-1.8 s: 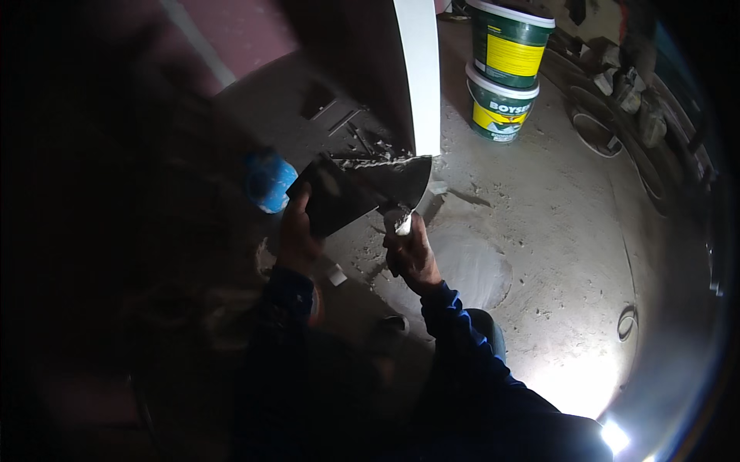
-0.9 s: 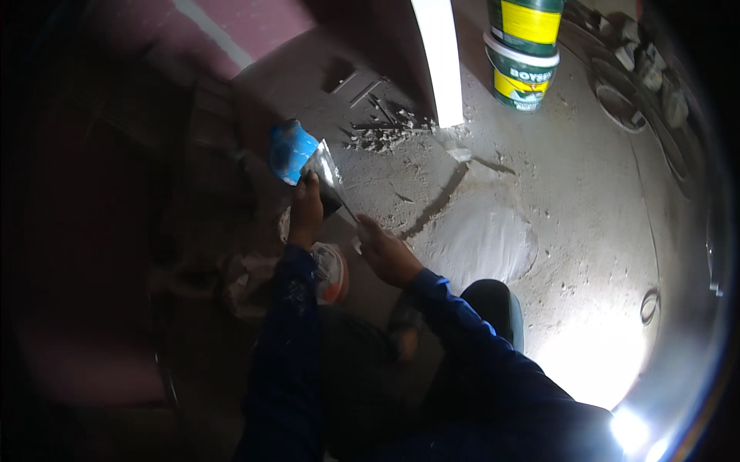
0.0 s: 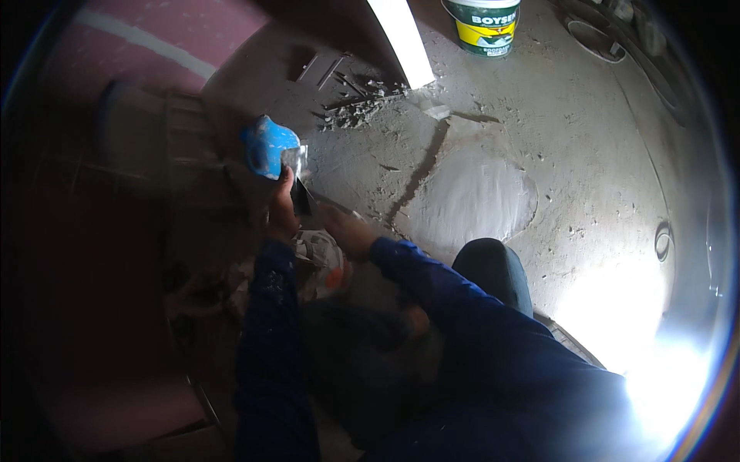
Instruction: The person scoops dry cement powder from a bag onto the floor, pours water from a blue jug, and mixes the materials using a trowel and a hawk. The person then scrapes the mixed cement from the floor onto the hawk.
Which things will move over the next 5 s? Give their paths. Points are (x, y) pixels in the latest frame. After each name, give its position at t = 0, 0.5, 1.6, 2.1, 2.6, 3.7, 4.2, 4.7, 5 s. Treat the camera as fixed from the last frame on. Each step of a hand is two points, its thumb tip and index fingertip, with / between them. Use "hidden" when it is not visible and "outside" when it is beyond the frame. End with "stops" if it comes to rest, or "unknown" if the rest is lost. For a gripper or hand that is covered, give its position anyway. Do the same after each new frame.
wide putty knife with handle: (308, 191) (294, 221) (314, 199) (313, 194) (316, 200) (326, 163) (317, 196) stops
flat rectangular metal hawk: (298, 185) (287, 200) (302, 202) (299, 199) (298, 209) (305, 207) (302, 221) (307, 228) (307, 229)
left hand: (280, 171)/(300, 165) (277, 181)/(296, 184) (292, 187)/(301, 189) (291, 183)/(302, 188) (297, 213)/(295, 203) (283, 206)/(310, 213) (289, 196)/(317, 201) (311, 202)/(314, 180) (307, 194)/(312, 178)
right hand: (325, 230)/(319, 209) (326, 246)/(308, 222) (328, 252)/(318, 233) (326, 234)/(326, 215) (324, 236)/(318, 212) (334, 214)/(326, 188) (332, 224)/(325, 201) (331, 233)/(323, 201) (329, 232)/(323, 201)

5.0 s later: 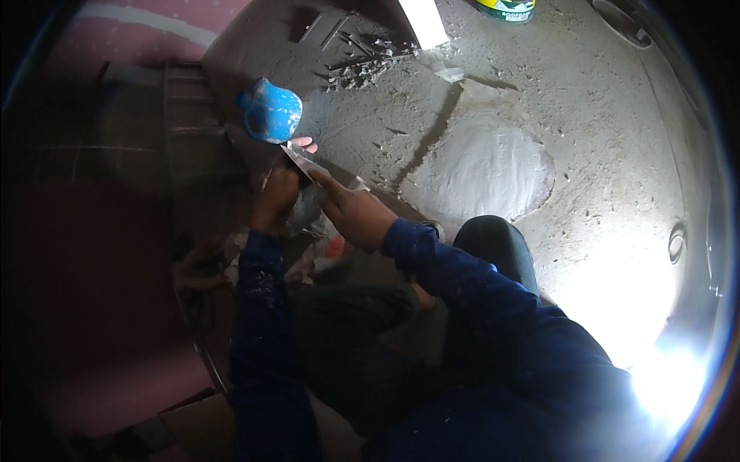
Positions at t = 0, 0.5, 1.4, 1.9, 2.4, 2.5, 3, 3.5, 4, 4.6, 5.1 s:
wide putty knife with handle: (308, 166) (300, 169) (302, 161) (321, 165) (341, 157) (362, 160) (342, 177) (373, 182) (308, 171) stops
flat rectangular metal hawk: (302, 200) (299, 203) (300, 196) (279, 186) (254, 184) (291, 170) (315, 162) (287, 182) (304, 183) (303, 199) (302, 194)
left hand: (301, 162)/(308, 144) (304, 161)/(306, 147) (306, 168)/(299, 144) (264, 165)/(270, 142) (228, 149)/(266, 134) (255, 141)/(291, 133) (297, 134)/(297, 138) (264, 162)/(256, 166) (287, 162)/(288, 166) (301, 190)/(303, 169) (299, 184)/(296, 154)
right hand: (324, 205)/(318, 170) (321, 209)/(317, 177) (320, 222)/(315, 199) (335, 184)/(340, 168) (369, 148)/(342, 179) (367, 158)/(340, 186) (349, 173)/(343, 202) (369, 164)/(375, 192) (324, 191)/(322, 175) (320, 201)/(318, 186) (316, 192)/(311, 184)

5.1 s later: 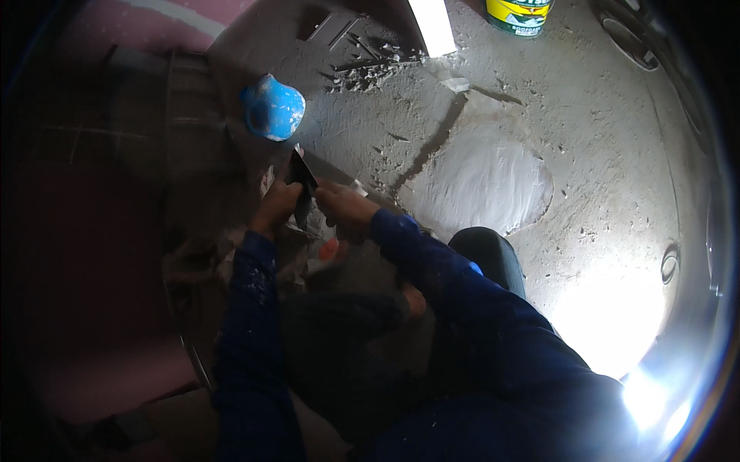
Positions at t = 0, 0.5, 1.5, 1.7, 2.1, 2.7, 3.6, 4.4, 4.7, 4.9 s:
wide putty knife with handle: (304, 176) (295, 183) (341, 148) (342, 136) (281, 196) (306, 162) (276, 214) (279, 205) (317, 141) (332, 162)
flat rectangular metal hawk: (299, 194) (290, 194) (293, 186) (262, 188) (272, 172) (269, 206) (274, 177) (267, 173) (255, 195) (297, 174)
left hand: (298, 183)/(296, 153) (299, 187)/(294, 149) (287, 189)/(291, 175) (255, 175)/(269, 168) (265, 158)/(298, 162) (254, 160)/(300, 170) (267, 149)/(284, 150) (255, 150)/(282, 153) (242, 162)/(275, 158) (278, 143)/(307, 146)
right hand: (315, 193)/(310, 185) (312, 198)/(308, 193) (348, 163)/(341, 163) (354, 156)/(346, 145) (303, 227)/(286, 197) (324, 199)/(313, 169) (298, 239)/(279, 213) (305, 226)/(289, 193) (354, 162)/(338, 178) (353, 163)/(342, 199)

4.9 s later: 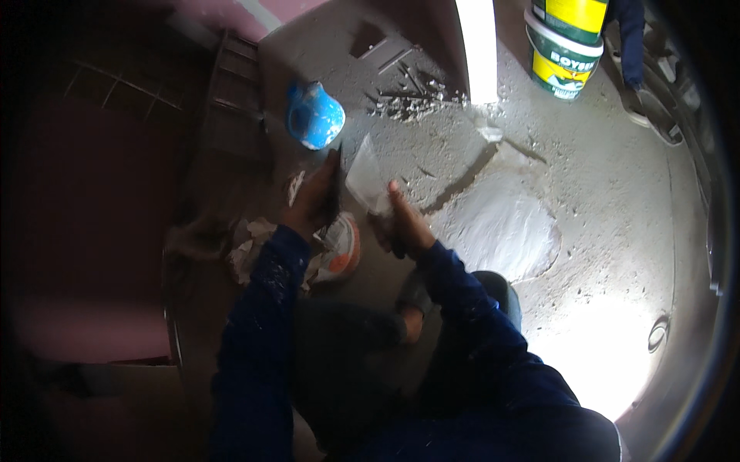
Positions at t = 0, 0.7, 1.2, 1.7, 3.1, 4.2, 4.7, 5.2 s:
wide putty knife with handle: (369, 181) (333, 197) (394, 159) (359, 157) (427, 158) (547, 197) (554, 241) (473, 214)
flat rectangular metal hawk: (334, 185) (311, 182) hidden hidden (277, 204) (447, 194) (406, 189) (407, 178)
left hand: (324, 151)/(348, 161) (342, 165)/(337, 144) (354, 148)/(351, 132) (361, 155)/(363, 130) (269, 193)/(257, 197) (433, 170)/(444, 173) (390, 164)/(405, 170) (385, 160)/(386, 164)
right hand: (389, 187)/(370, 217) (352, 212)/(354, 195) (380, 186)/(382, 171) (363, 209)/(360, 190) (413, 183)/(423, 168) (551, 205)/(567, 224) (560, 245)/(571, 264) (482, 219)/(497, 233)

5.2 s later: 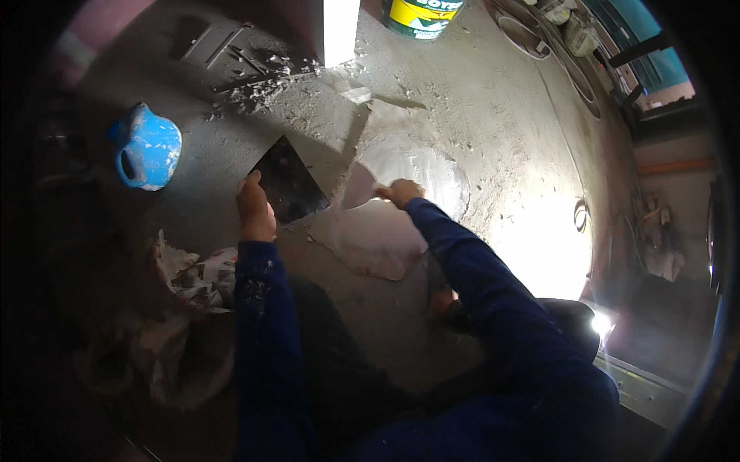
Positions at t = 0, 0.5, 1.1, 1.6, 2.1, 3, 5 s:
wide putty knife with handle: (363, 187) (463, 188) (408, 195) (400, 94) (317, 186) (218, 294) (227, 313)
flat rectangular metal hawk: (288, 182) (288, 205) (294, 228) stops
left hand: (252, 171)/(251, 173) (266, 192)/(265, 193) (351, 147)/(367, 150) (291, 217)/(301, 225) (162, 325)/(142, 311) (147, 324)/(143, 323) (165, 327)/(157, 329)
right hand: (377, 189)/(395, 196) (483, 182)/(512, 172) (458, 198)/(457, 181) (444, 124)/(442, 131) (380, 216)/(375, 198) (246, 327)/(248, 314) (227, 325)/(227, 311)

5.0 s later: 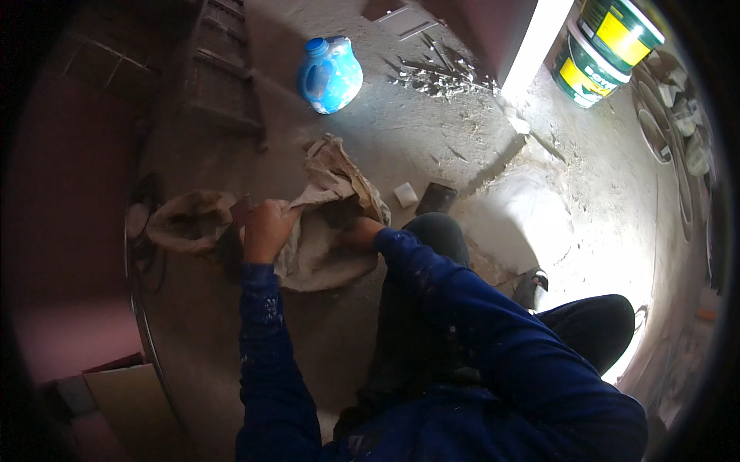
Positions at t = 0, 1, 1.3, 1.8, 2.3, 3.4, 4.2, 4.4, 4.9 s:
wide putty knife with handle: (342, 234) (331, 240) (332, 240) (456, 188) (539, 205) (553, 206) stops
paper cement bag: (325, 225) (320, 225) (323, 224) (328, 226) (314, 228) (303, 225) (334, 208) stops
left hand: (301, 208)/(287, 207) (298, 200)/(286, 200) (296, 197)/(282, 197) (289, 203)/(279, 205) (257, 219)/(254, 216) (321, 243)/(328, 223) (319, 90)/(312, 86) (306, 86)/(293, 82) (305, 76)/(288, 66)
right hand: (338, 243)/(341, 234) (358, 239)/(358, 242) (366, 237)/(364, 240) (513, 192)/(493, 190) (564, 216)/(555, 217) (561, 210)/(565, 211) (549, 209)/(551, 204) (553, 213)/(553, 207) (559, 213)/(559, 210)

